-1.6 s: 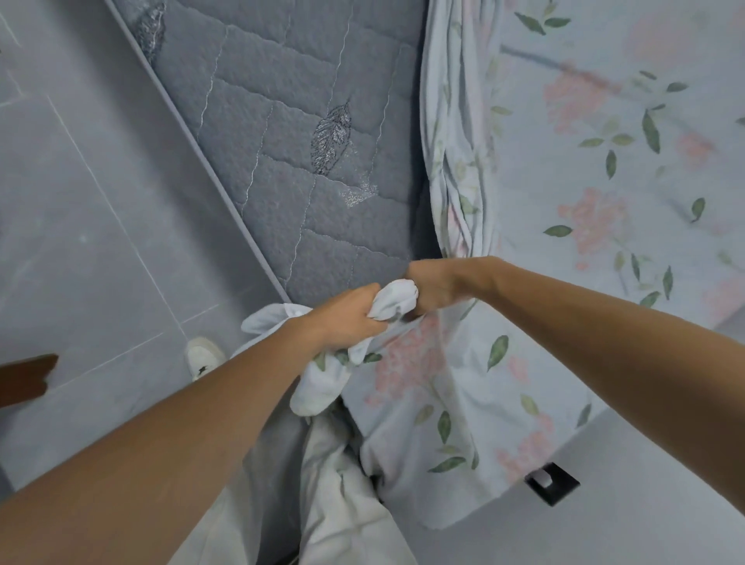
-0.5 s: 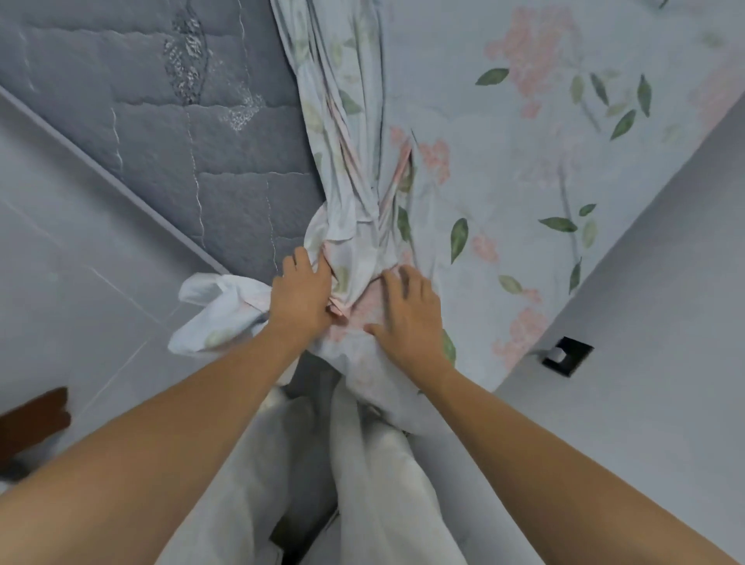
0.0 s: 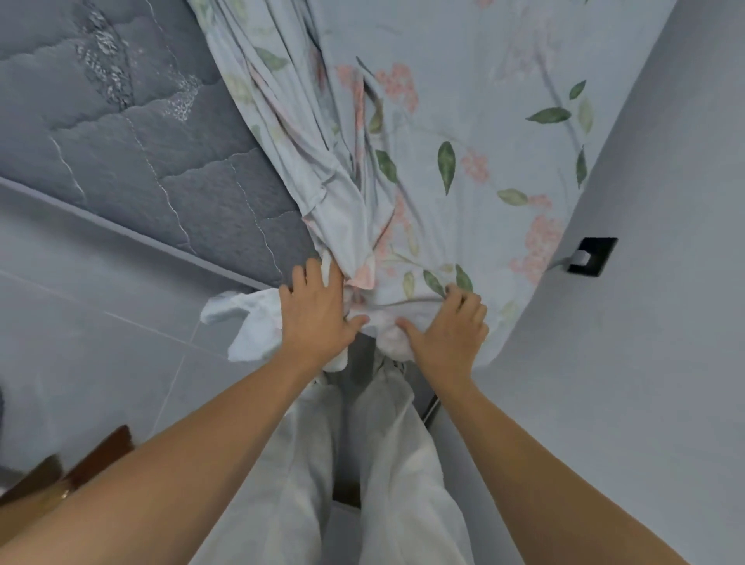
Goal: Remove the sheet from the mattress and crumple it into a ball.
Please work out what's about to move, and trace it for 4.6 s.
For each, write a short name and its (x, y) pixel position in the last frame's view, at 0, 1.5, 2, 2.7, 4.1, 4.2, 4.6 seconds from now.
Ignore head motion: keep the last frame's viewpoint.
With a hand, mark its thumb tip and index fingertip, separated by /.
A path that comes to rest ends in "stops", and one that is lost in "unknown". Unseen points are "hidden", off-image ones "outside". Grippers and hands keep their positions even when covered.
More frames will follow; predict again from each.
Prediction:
pale blue floral bed sheet: (419, 140) (533, 71) (534, 44) outside outside outside outside
left hand: (363, 318)/(328, 279) (511, 287)/(513, 204) (480, 224)/(501, 205) (513, 145)/(540, 121) (557, 132)/(581, 33) (557, 126)/(579, 34) (567, 74)/(615, 1)
right hand: (397, 321)/(449, 295) (531, 257)/(573, 211) (570, 253)/(573, 249) (611, 162)/(617, 144) (571, 128)/(611, 80) (575, 129)/(615, 79) (610, 101)/(648, 42)

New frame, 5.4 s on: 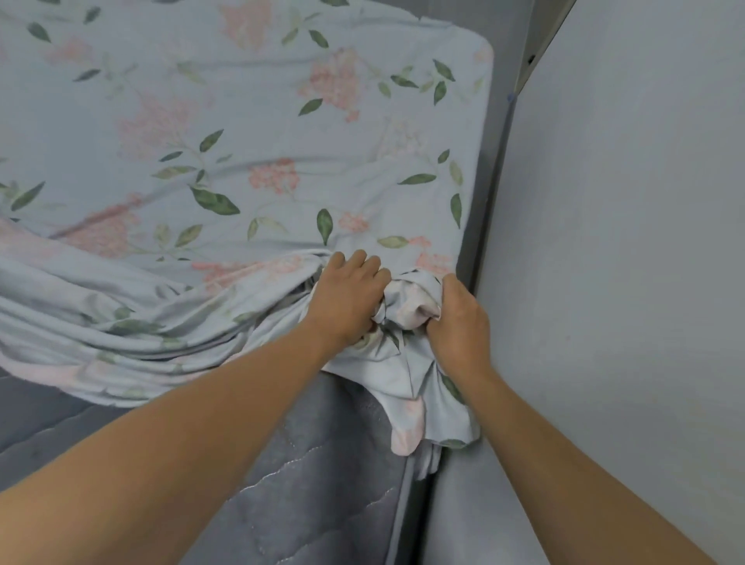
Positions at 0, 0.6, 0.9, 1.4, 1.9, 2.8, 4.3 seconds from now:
pale blue floral bed sheet: (239, 215) (276, 197) (287, 129) (313, 93) (330, 72) (330, 73) (342, 32)
left hand: (353, 320)/(365, 295) (362, 309)/(364, 288) (378, 196)/(380, 178) (399, 147)/(397, 122) (411, 131)/(395, 111) (413, 126)/(399, 114) (432, 72)/(435, 51)
right hand: (435, 314)/(440, 303) (436, 314)/(437, 303) (455, 206)/(455, 192) (442, 172)/(450, 145) (432, 144)/(446, 111) (445, 116)/(447, 107) (499, 76)/(498, 59)

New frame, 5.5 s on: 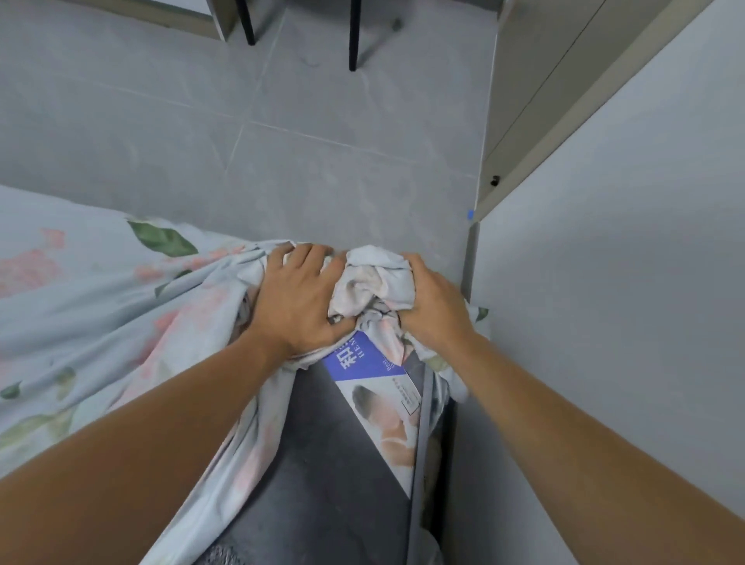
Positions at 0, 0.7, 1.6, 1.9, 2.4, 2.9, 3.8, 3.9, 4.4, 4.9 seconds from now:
pale blue floral bed sheet: (163, 326) (153, 305) (132, 303) (108, 305) outside outside outside outside outside outside
left hand: (354, 312)/(334, 262) (350, 311)/(326, 275) (353, 302)/(330, 276) (353, 293)/(328, 267) (229, 241)/(197, 217) outside outside outside outside outside
right hand: (391, 307)/(399, 270) (394, 292)/(389, 271) (374, 275)/(382, 268) (381, 267)/(383, 260) (288, 171)/(270, 146) outside (7, 215)/outside outside outside outside

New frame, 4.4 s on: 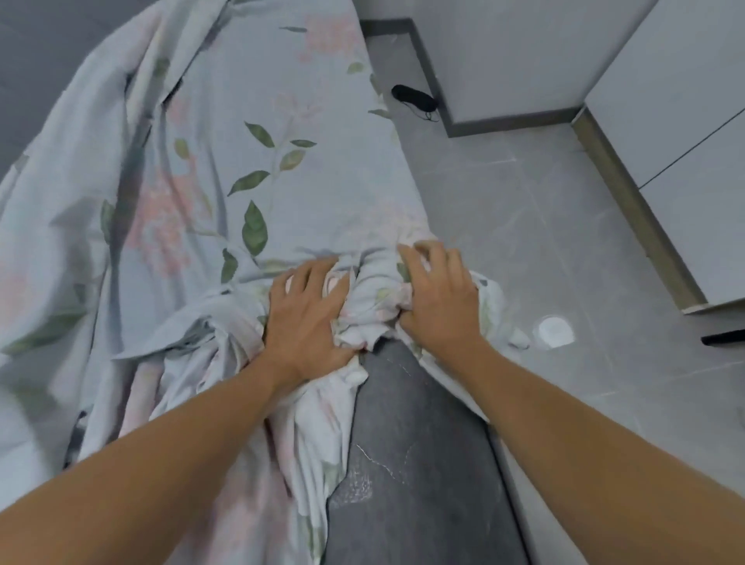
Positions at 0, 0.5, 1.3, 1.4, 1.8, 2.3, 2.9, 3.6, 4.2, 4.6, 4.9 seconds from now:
pale blue floral bed sheet: (215, 256) (221, 221) (237, 155) (231, 153) (233, 151) (248, 132) (251, 154) (244, 154) (257, 136) (254, 150) (257, 148)
left hand: (360, 338)/(345, 280) (360, 272)/(347, 217) (361, 192)/(345, 153) (362, 193)/(346, 153) (360, 188)/(344, 152) (366, 177)/(339, 148) (364, 175)/(338, 154) (355, 178)/(340, 142) (456, 152)/(420, 220) (441, 160)/(423, 211) (435, 167)/(423, 200)
right hand: (411, 313)/(409, 255) (393, 252)/(404, 216) (403, 175)/(400, 145) (404, 176)/(401, 150) (397, 186)/(397, 154) (381, 184)/(388, 140) (388, 194)/(388, 139) (391, 167)/(366, 115) (420, 166)/(381, 195) (398, 152)/(397, 168) (405, 157)/(402, 166)

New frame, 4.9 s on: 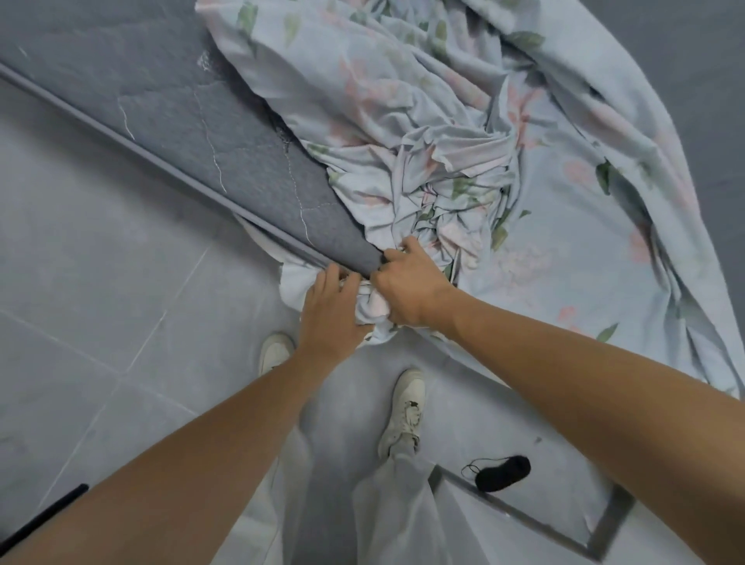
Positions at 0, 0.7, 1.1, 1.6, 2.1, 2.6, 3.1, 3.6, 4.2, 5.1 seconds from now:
pale blue floral bed sheet: (483, 175) (550, 165) (559, 198) (578, 215) (611, 234) (593, 224) (610, 185) (560, 194) (690, 180) (657, 134)
left hand: (376, 330)/(355, 289) (523, 310)/(508, 275) (529, 330)/(481, 258) (567, 347)/(542, 311) (629, 363)/(589, 322) (620, 387)/(576, 327) (622, 371)/(600, 333) (574, 375)/(530, 343) (712, 363)/(682, 313) (715, 218)/(735, 162)
right hand: (400, 304)/(394, 294) (546, 299)/(558, 271) (571, 306)/(546, 272) (610, 380)/(652, 340) (664, 395)/(721, 397) (636, 403)/(642, 411) (641, 355)/(629, 340) (596, 389)/(594, 390) (729, 357)/(691, 336) (724, 235)/outside

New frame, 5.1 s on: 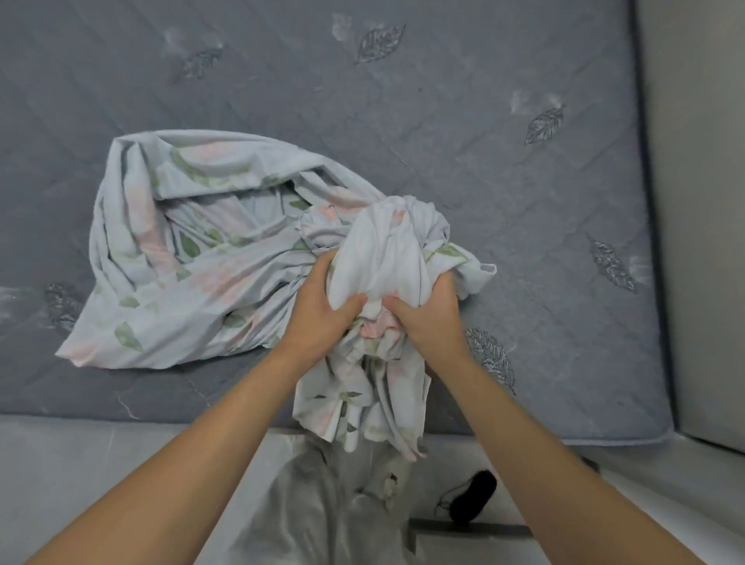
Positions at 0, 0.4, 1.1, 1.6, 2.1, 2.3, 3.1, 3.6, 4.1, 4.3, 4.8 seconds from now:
pale blue floral bed sheet: (291, 262) (274, 225) (281, 222) (201, 246) (155, 275) (163, 275) (156, 277) (148, 279) (157, 281) (166, 284) (174, 288)
left hand: (362, 298)/(352, 257) (345, 204)/(327, 180) (350, 213)/(291, 218) (189, 224)/(146, 224) (112, 252)/(63, 249) (108, 262)/(86, 267) (122, 255)/(80, 245) (110, 246)/(58, 253) (154, 289)/(59, 242) (151, 292)/(67, 265) (158, 303)/(92, 267)
right hand: (386, 299)/(423, 262) (373, 197)/(426, 178) (370, 213)/(414, 197) (220, 210)/(270, 167) (146, 232)/(217, 176) (154, 232)/(203, 162) (167, 236)/(209, 174) (154, 274)/(185, 186) (183, 286)/(205, 191) (186, 283)/(221, 193) (184, 291)/(217, 209)

